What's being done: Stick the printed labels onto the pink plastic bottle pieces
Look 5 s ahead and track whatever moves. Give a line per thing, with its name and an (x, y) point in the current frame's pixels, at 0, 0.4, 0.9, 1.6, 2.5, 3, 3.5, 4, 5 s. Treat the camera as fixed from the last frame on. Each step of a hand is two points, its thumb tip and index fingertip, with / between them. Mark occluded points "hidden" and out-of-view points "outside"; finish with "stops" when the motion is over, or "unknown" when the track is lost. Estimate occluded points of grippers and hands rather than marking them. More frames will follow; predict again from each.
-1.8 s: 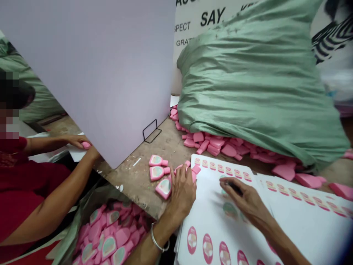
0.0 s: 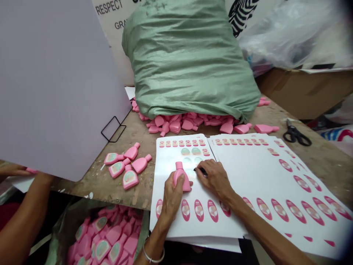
small black blade tool: (201, 171) (199, 172) (202, 176) (198, 180) (183, 131) (183, 140) (220, 172) (212, 170) (221, 179)
pink plastic bottle: (181, 179) (181, 180) (178, 183) (178, 185) (138, 173) (141, 172) (145, 171) stops
pink plastic bottle: hidden hidden hidden hidden (173, 127) (174, 140) (194, 180) (196, 178) (190, 176)
left hand: (183, 173)/(186, 174) (183, 173)/(185, 174) (167, 171)/(183, 172) (169, 172)/(183, 171) (143, 180)/(142, 167) (153, 162)/(155, 157) (197, 175)/(197, 180) (201, 173)/(199, 173) (181, 169)/(191, 168)
right hand: (198, 169)/(199, 172) (194, 172)/(198, 173) (192, 175)/(190, 172) (189, 180)/(186, 176) (176, 134)/(183, 129) (173, 146)/(177, 135) (217, 170)/(217, 169) (211, 169)/(211, 171) (207, 175)/(207, 173)

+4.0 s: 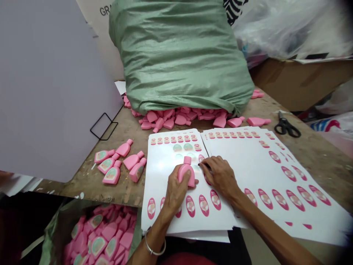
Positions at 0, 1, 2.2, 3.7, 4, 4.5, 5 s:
small black blade tool: (203, 165) (210, 174) (194, 169) (210, 200) (209, 152) (201, 154) (202, 156)
pink plastic bottle: (186, 174) (181, 172) (186, 183) (134, 181) stops
pink plastic bottle: hidden hidden hidden (192, 227) (183, 183) (184, 164) (184, 165)
green printed label: hidden (190, 171) (185, 183) (133, 180) stops
left hand: (191, 169)/(190, 168) (170, 166)/(181, 164) (188, 183)/(191, 174) (194, 210)/(199, 204) (187, 175)/(189, 176) (190, 158)/(188, 157) (188, 159)/(187, 157)
right hand: (202, 164)/(202, 165) (196, 170)/(197, 168) (183, 171)/(185, 161) (212, 213)/(200, 203) (205, 155)/(201, 157) (198, 155)/(199, 157) (198, 155)/(200, 157)

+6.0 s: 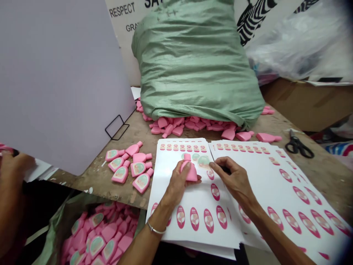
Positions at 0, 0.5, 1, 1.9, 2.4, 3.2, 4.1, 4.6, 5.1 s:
small black blade tool: (223, 167) (212, 178) (209, 176) (199, 164) (199, 171) (198, 186) (198, 166) (208, 164) (197, 173)
pink plastic bottle: (189, 170) (190, 172) (189, 171) (186, 184) (135, 164) (148, 155) stops
green printed label: (204, 161) (191, 174) (190, 173) (186, 184) (167, 169) (148, 154) stops
green printed label: (194, 166) (194, 166) (194, 166) (194, 166) (194, 166) hidden hidden (194, 161) (182, 172)
left hand: (190, 162)/(194, 162) (179, 161)/(194, 161) (180, 160)/(193, 160) (191, 186)/(191, 170) (136, 159)/(130, 152) unknown
right hand: (210, 164)/(212, 165) (198, 174)/(196, 171) (198, 173)/(197, 170) (188, 168)/(191, 156) (173, 130)/(180, 129) (197, 176)/(197, 192) (194, 164)/(196, 167) (195, 162)/(199, 165) (185, 171)/(184, 169)

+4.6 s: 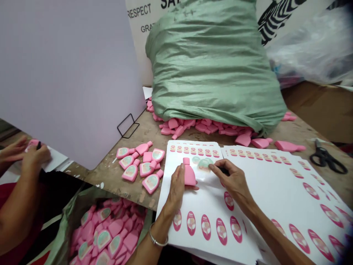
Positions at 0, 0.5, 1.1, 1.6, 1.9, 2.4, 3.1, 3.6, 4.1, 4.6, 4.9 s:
small black blade tool: (223, 170) (212, 179) (216, 168) (198, 141) (191, 130) (227, 158) (220, 159) (240, 158) (230, 170) (229, 170) (227, 168)
pink plastic bottle: (188, 173) (190, 174) (190, 176) (144, 166) (147, 165) (147, 158) stops
pink plastic bottle: hidden hidden hidden hidden (182, 130) (196, 166) (204, 161) (204, 162) (206, 165) (205, 166) (203, 165)
green printed label: (205, 165) (192, 177) (191, 177) hidden hidden hidden hidden hidden hidden hidden hidden
green printed label: (196, 160) (196, 160) (196, 160) (196, 160) (196, 160) hidden hidden (220, 154) (208, 168) (206, 168) (205, 167)
left hand: (185, 166)/(187, 166) (179, 166)/(188, 165) (200, 182)/(198, 171) (149, 167)/(139, 154) (155, 160)/(150, 151) (204, 162)/(202, 165) (211, 155)/(206, 157) (205, 152)/(207, 156) (199, 154)/(216, 162) (197, 155)/(214, 162) (213, 169)/(210, 162)
right hand: (209, 167)/(212, 170) (199, 176)/(197, 174) (196, 175)/(201, 165) (184, 136)/(180, 129) (183, 135)/(187, 137) (223, 158)/(221, 160) (216, 159)/(218, 161) (228, 154)/(228, 157) (219, 166)/(214, 163) (216, 166)/(212, 164) (215, 164)/(213, 163)

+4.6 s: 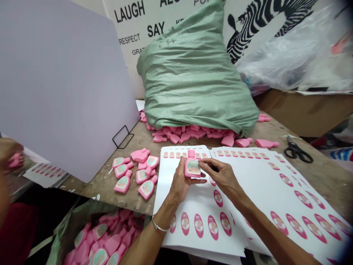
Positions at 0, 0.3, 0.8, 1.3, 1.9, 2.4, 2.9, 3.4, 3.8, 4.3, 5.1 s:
small black blade tool: (211, 166) (210, 165) (196, 154) (176, 136) (198, 160) (197, 162) (199, 161) (197, 162) (207, 158) (201, 166) (197, 163)
pink plastic bottle: (192, 166) (191, 164) (175, 173) (143, 162) (137, 165) stops
pink plastic bottle: hidden hidden (173, 136) (170, 134) (182, 162) (182, 165) (182, 164) (182, 164) (181, 163) (182, 166) (181, 167)
green printed label: (193, 167) (191, 166) (176, 174) (155, 169) (136, 164) stops
green printed label: (190, 161) (190, 161) (190, 161) (190, 161) (190, 161) (190, 161) (190, 161) (191, 158) (192, 156) (183, 166) (179, 166)
left hand: (184, 156)/(199, 161) (197, 167)/(195, 162) (179, 174)/(180, 168) (155, 160)/(150, 152) (189, 158)/(185, 160) (188, 159)/(185, 162) (188, 159)/(184, 162) (187, 159)/(184, 162) (180, 154)/(183, 159) (172, 155)/(187, 160) (187, 167)/(187, 163)
right hand: (200, 164)/(199, 164) (199, 163)/(199, 162) (187, 154)/(189, 151) (170, 138)/(176, 142) (197, 158)/(197, 159) (195, 160)/(196, 163) (197, 160)/(197, 162) (194, 161)/(197, 163) (197, 156)/(201, 159) (190, 163)/(188, 162) (188, 162)/(191, 157)

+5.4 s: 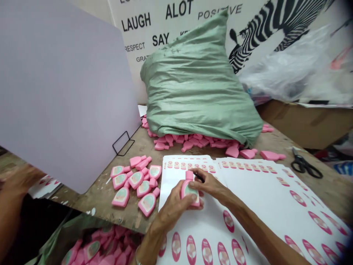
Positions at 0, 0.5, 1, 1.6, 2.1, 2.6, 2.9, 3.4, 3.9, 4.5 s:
small black blade tool: (199, 177) (182, 147) (228, 177) (282, 198) (256, 207) (231, 215) (232, 219) (231, 219) (243, 224) (232, 226)
pink plastic bottle: (190, 191) (136, 174) (138, 186) stops
pink plastic bottle: hidden hidden (182, 184) (171, 198) (194, 207) (205, 222) stops
white printed sticker sheet: (196, 210) (196, 210) (196, 210) (241, 208) (256, 210) (273, 211) stops
green printed label: hidden hidden hidden hidden (208, 218) hidden hidden hidden (223, 223) (209, 225)
left hand: (198, 193)/(198, 186) (148, 176)/(142, 162) (187, 177)/(187, 176) (178, 195)/(173, 190) (200, 205)/(200, 204) (212, 219)/(209, 215) (213, 218)/(210, 213) (212, 218)/(209, 213) (211, 215)/(209, 212) (193, 206)/(209, 205)
right hand: (190, 181)/(190, 170) (184, 149)/(181, 147) (214, 180)/(222, 180) (267, 195)/(276, 207) unknown

